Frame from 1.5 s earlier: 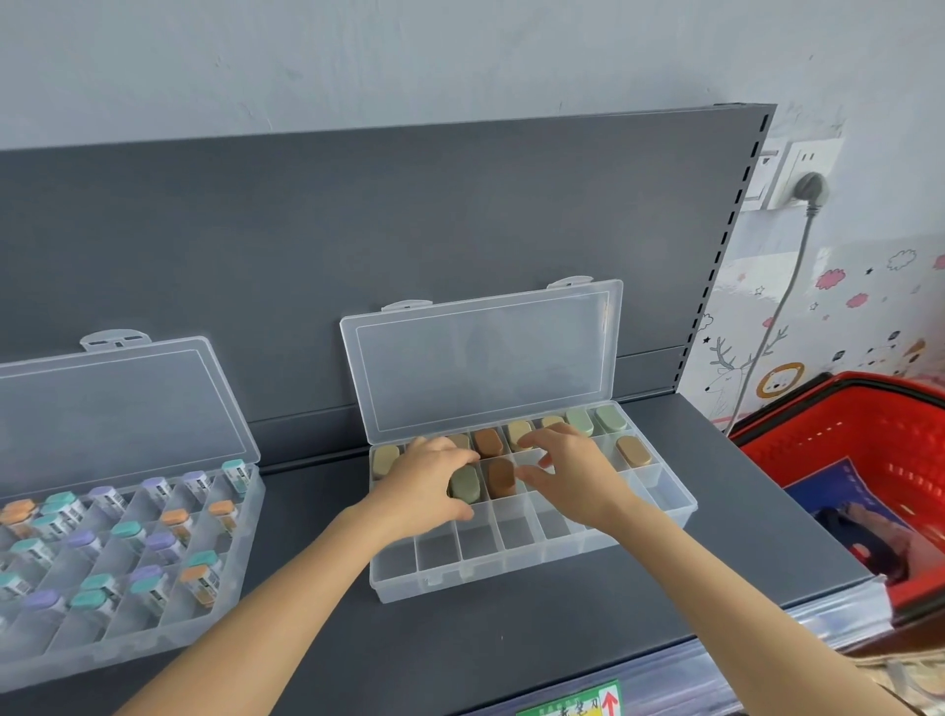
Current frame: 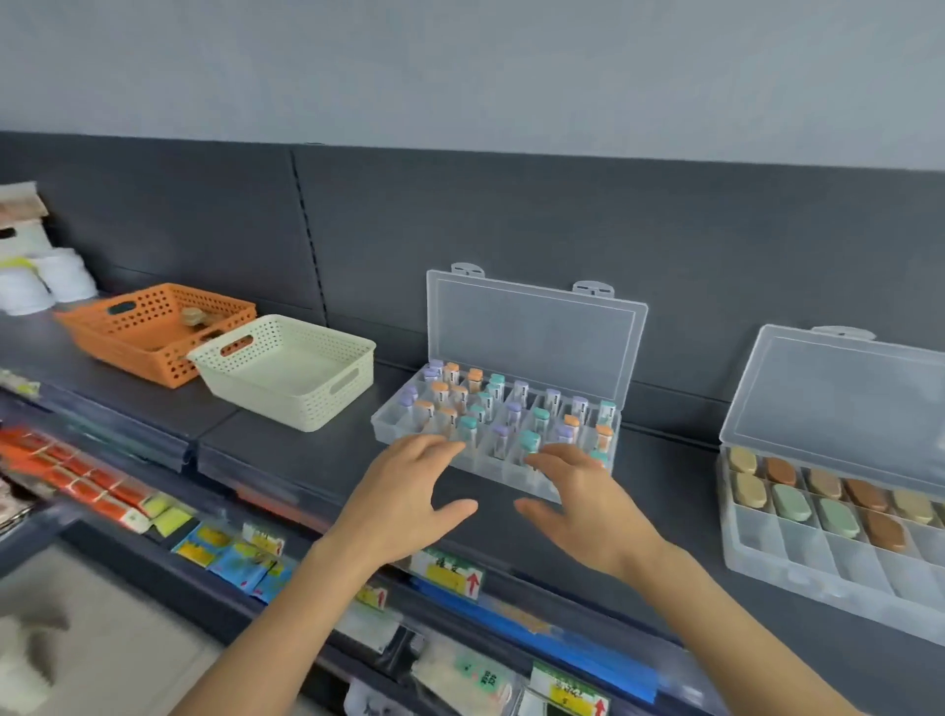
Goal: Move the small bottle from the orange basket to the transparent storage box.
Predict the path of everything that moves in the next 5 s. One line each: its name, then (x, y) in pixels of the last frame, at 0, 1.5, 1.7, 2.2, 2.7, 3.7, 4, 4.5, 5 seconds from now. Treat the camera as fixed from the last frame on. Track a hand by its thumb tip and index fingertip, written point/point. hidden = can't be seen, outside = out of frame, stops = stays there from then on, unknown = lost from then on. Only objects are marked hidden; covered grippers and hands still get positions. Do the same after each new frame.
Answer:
small bottle with tan lid: hidden (189, 324) (189, 324) (189, 324) (188, 324) (150, 331) stops
small bottle with brown lid: hidden (207, 325) (207, 325) (207, 325) (207, 325) (205, 327) (188, 329) (187, 337) (195, 335)
left hand: (479, 493)/(468, 427) (123, 343)/(127, 313) (111, 328)/(124, 303) (153, 318)/(173, 294) (184, 324)/(200, 310) (147, 333)/(162, 323) stops
right hand: (515, 497)/(523, 448) (160, 329)/(173, 312) (157, 322)/(168, 309) (161, 310)/(175, 305) (172, 309)/(183, 302) (178, 327)/(196, 311) (157, 328)/(180, 319) (166, 340)/(178, 317) (176, 336)/(180, 317)

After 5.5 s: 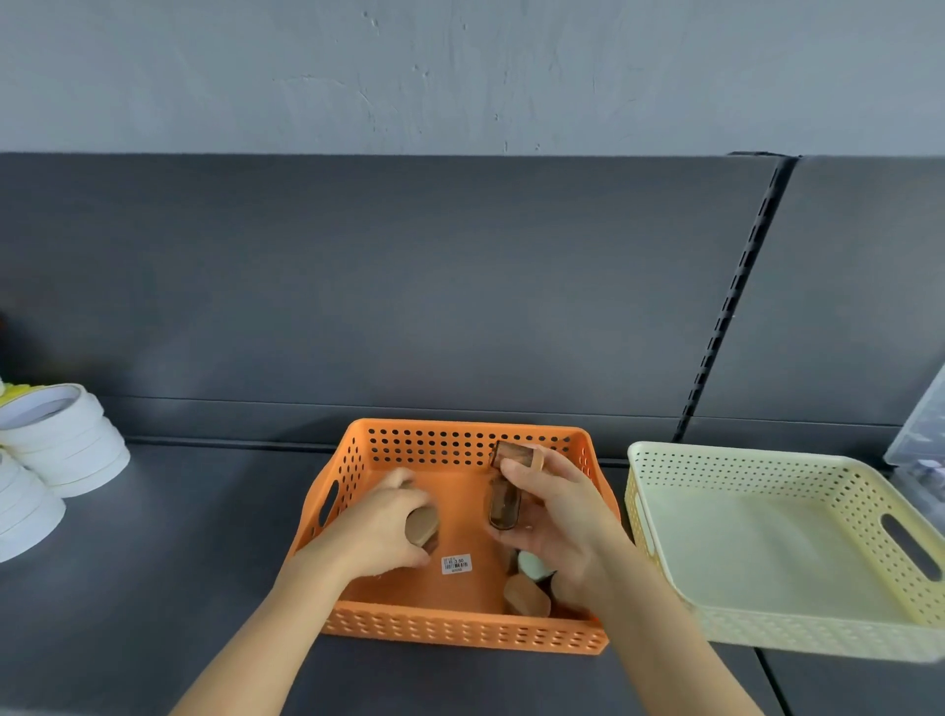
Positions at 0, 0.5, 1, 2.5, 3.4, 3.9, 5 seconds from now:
small bottle with tan lid: (422, 527) (424, 521) (469, 486) outside outside outside outside
small bottle with brown lid: (505, 503) (536, 526) hidden hidden hidden hidden outside
small bottle with brown lid: (515, 458) (518, 469) (539, 464) outside outside outside outside
left hand: (435, 552)/(440, 493) (436, 547)/(440, 487) (488, 515)/(490, 463) outside outside outside outside
right hand: (495, 470)/(497, 450) (525, 465)/(508, 472) (537, 462)/(541, 448) outside outside outside outside

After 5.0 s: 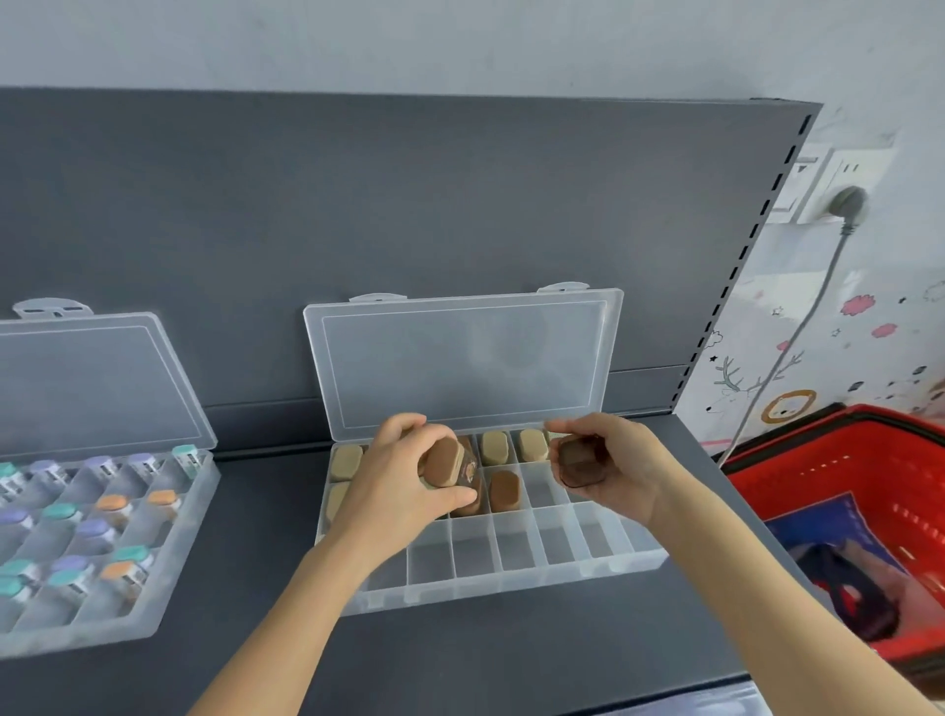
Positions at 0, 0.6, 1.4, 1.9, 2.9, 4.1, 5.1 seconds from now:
small bottle with tan lid: (449, 462) (435, 470) (446, 478) (539, 481) (663, 481) (647, 524) (655, 519)
small bottle with brown lid: (579, 461) (550, 469) hidden hidden hidden hidden hidden
left hand: (474, 490)/(460, 439) (465, 499)/(450, 448) (474, 507)/(460, 452) (574, 518)/(559, 455) (594, 500)/(597, 452) (581, 515)/(595, 478) (470, 532)/(450, 452)
right hand: (560, 434)/(545, 432) (535, 485)/(522, 454) (531, 483)/(528, 445) (549, 474)/(553, 467) (663, 462)/(654, 454) (633, 532)/(628, 513) (519, 506)/(505, 470)

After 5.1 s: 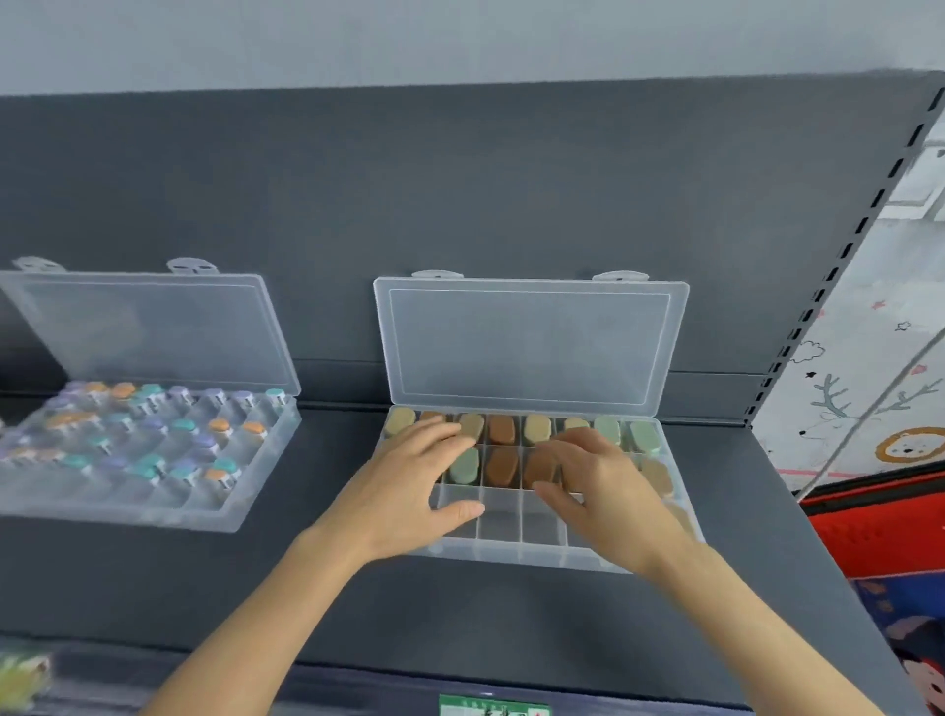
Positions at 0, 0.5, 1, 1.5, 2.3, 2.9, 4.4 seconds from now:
left hand: (485, 497)/(480, 423) (113, 583)/(121, 490) outside outside outside outside outside
right hand: (539, 483)/(532, 449) (191, 551)/(204, 486) outside outside outside outside outside

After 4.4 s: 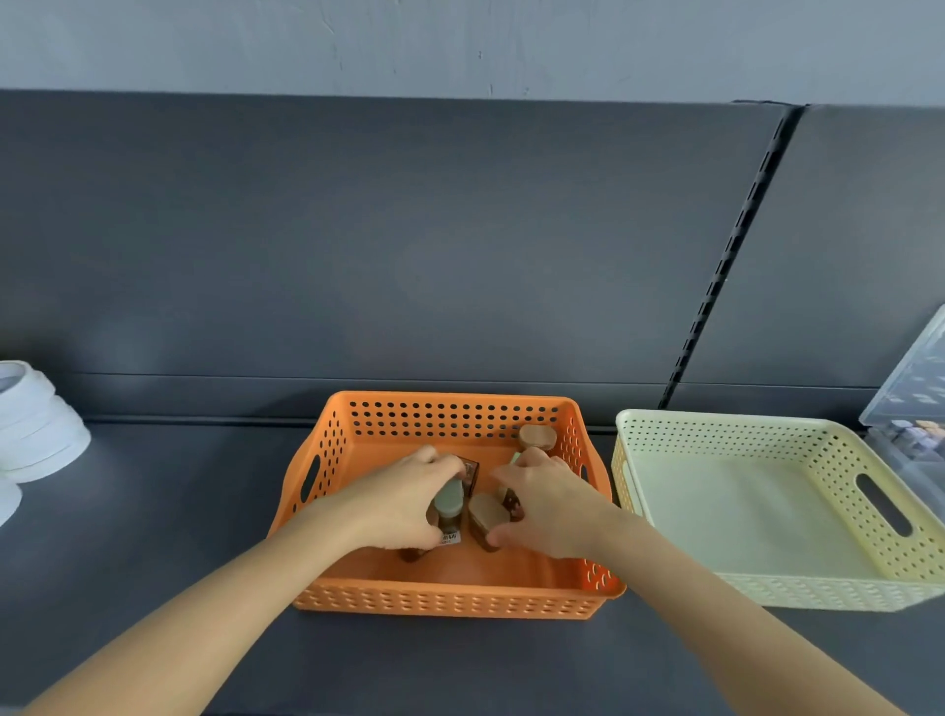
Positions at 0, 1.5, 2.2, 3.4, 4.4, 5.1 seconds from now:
small bottle with green lid: (449, 500) (438, 441) (627, 454) outside outside outside
small bottle with brown lid: (412, 551) (431, 492) (613, 508) outside outside outside
small bottle with tan lid: (489, 517) (529, 424) (762, 463) outside outside outside
small bottle with beige lid: hidden (519, 477) (757, 527) outside hidden hidden
left hand: (446, 534)/(469, 463) (453, 457)/(450, 409) (645, 479)/(634, 405) outside outside outside
right hand: (484, 535)/(492, 485) (520, 415)/(490, 435) (760, 468)/(731, 477) outside outside outside

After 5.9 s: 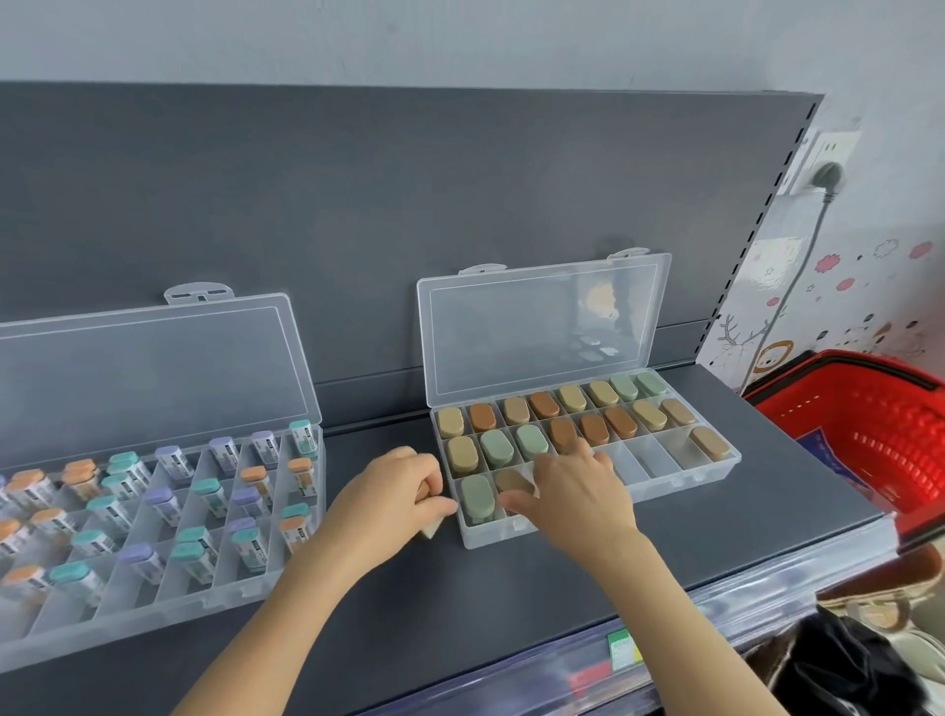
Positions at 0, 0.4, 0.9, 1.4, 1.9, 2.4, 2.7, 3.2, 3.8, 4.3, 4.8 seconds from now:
small bottle with brown lid: (431, 524) (433, 477) (428, 472) (504, 450) (551, 469) (552, 479) stops
small bottle with beige lid: hidden hidden hidden (608, 462) (636, 447) (610, 442) (596, 444) (589, 472) stops
left hand: (456, 492)/(440, 486) (450, 465)/(444, 458) (449, 482)/(424, 447) (515, 457)/(504, 411) (581, 485)/(558, 435) (582, 483)/(552, 440) (582, 482)/(549, 443) (562, 484)/(533, 435) (541, 477)/(526, 436) (498, 492)/(457, 434) (269, 638)/(214, 549)
right hand: (499, 485)/(535, 481) (520, 480)/(513, 465) (523, 483)/(517, 472) (590, 451)/(598, 423) (652, 433)/(641, 418) (597, 448)/(605, 418) (583, 448)/(594, 426) (590, 460)/(584, 449) (583, 453)/(579, 426) (515, 480)/(509, 436) (307, 615)/(310, 522)

